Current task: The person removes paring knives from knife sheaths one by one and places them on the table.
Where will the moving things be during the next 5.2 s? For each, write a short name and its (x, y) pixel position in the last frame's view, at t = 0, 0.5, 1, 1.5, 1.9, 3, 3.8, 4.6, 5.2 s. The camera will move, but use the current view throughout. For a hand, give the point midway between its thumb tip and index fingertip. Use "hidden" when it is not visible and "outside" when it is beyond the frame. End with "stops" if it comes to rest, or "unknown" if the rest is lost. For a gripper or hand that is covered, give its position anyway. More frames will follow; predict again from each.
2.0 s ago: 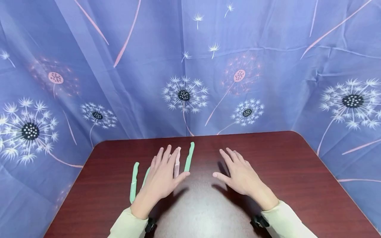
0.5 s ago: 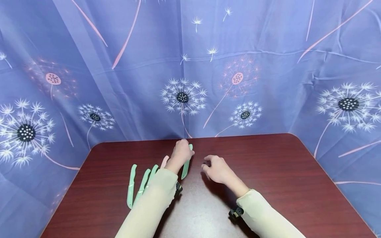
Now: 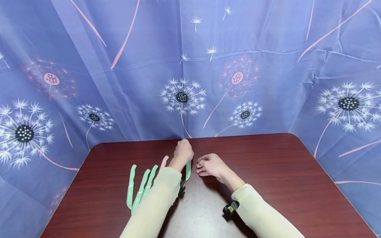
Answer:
green paring knife: (190, 159) (190, 154) (192, 154) (191, 151) (191, 151) (192, 161) (193, 164) (195, 161) (197, 159)
green knife sheath: (188, 171) (187, 170) (194, 170) (200, 167) (202, 166) (207, 167) (208, 164) (206, 161) (205, 159)
left hand: (192, 151) (192, 152) (195, 149) (192, 146) (191, 146) (191, 159) (194, 162) (194, 160) (195, 157)
right hand: (200, 163) (200, 162) (198, 165) (200, 164) (203, 164) (209, 168) (210, 165) (209, 161) (210, 159)

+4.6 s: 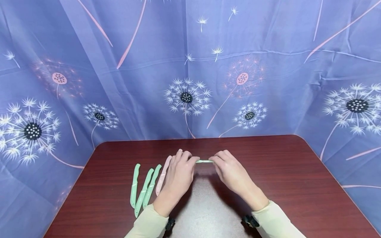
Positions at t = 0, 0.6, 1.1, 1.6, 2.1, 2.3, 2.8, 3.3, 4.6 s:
right hand: (213, 161) (213, 160) (216, 159) (217, 159) (218, 159) (218, 159) (219, 158) stops

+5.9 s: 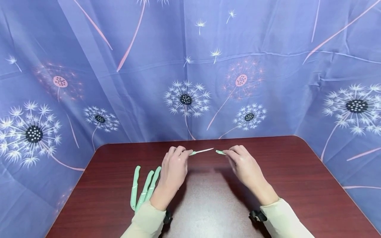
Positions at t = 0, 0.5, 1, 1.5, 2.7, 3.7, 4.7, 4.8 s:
green paring knife: (195, 153) (205, 149) (215, 148) (222, 151) (225, 155) stops
green knife sheath: (221, 153) (231, 148) (234, 145) (235, 153) (233, 158) stops
left hand: (191, 153) (205, 150) (218, 151) (225, 154) (228, 156) (225, 154) (216, 151) (214, 152)
right hand: (228, 154) (234, 149) (237, 146) (238, 148) (237, 155) (237, 154) (232, 153) (231, 154)

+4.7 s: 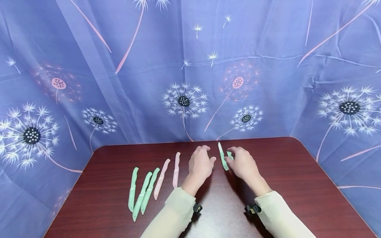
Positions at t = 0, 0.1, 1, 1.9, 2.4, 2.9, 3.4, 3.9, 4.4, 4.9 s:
pink paring knife: (177, 164) (177, 164) hidden (179, 156) (179, 168) (179, 162) (181, 163) (185, 162) (186, 160) (189, 161)
pink knife sheath: (175, 180) (175, 180) hidden (176, 183) (179, 180) (176, 181) (182, 180) (187, 178) (192, 177) (198, 177)
left hand: (214, 152) (211, 153) (187, 157) (181, 158) (181, 157) (181, 156) (184, 158) (186, 156) stops
right hand: (229, 154) (228, 154) (216, 164) (203, 171) (199, 171) (196, 172) (192, 173) (191, 173) (194, 174) (198, 174)

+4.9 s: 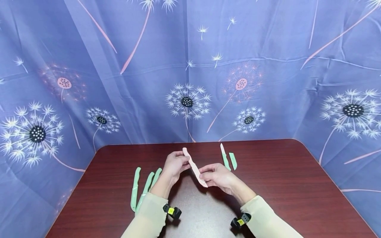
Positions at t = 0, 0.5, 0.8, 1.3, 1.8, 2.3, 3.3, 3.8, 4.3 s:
pink paring knife: (191, 161) (192, 162) (193, 162) (195, 165) (196, 167) (198, 166) (201, 162) stops
pink knife sheath: (200, 178) (205, 178) (209, 177) (211, 175) (212, 172) (211, 168) (208, 162) stops
left hand: (190, 155) (191, 157) (192, 158) (195, 162) (198, 165) (200, 166) (199, 161) stops
right hand: (200, 175) (205, 176) (208, 176) (212, 175) (214, 172) (214, 169) (214, 163) stops

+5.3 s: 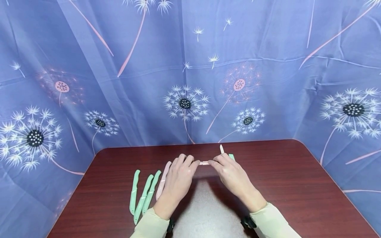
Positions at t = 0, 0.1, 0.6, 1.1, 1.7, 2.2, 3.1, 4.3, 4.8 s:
left hand: (198, 163) (198, 163) (197, 162) (196, 162) (196, 162) (195, 161) (193, 161) (192, 161) (190, 161)

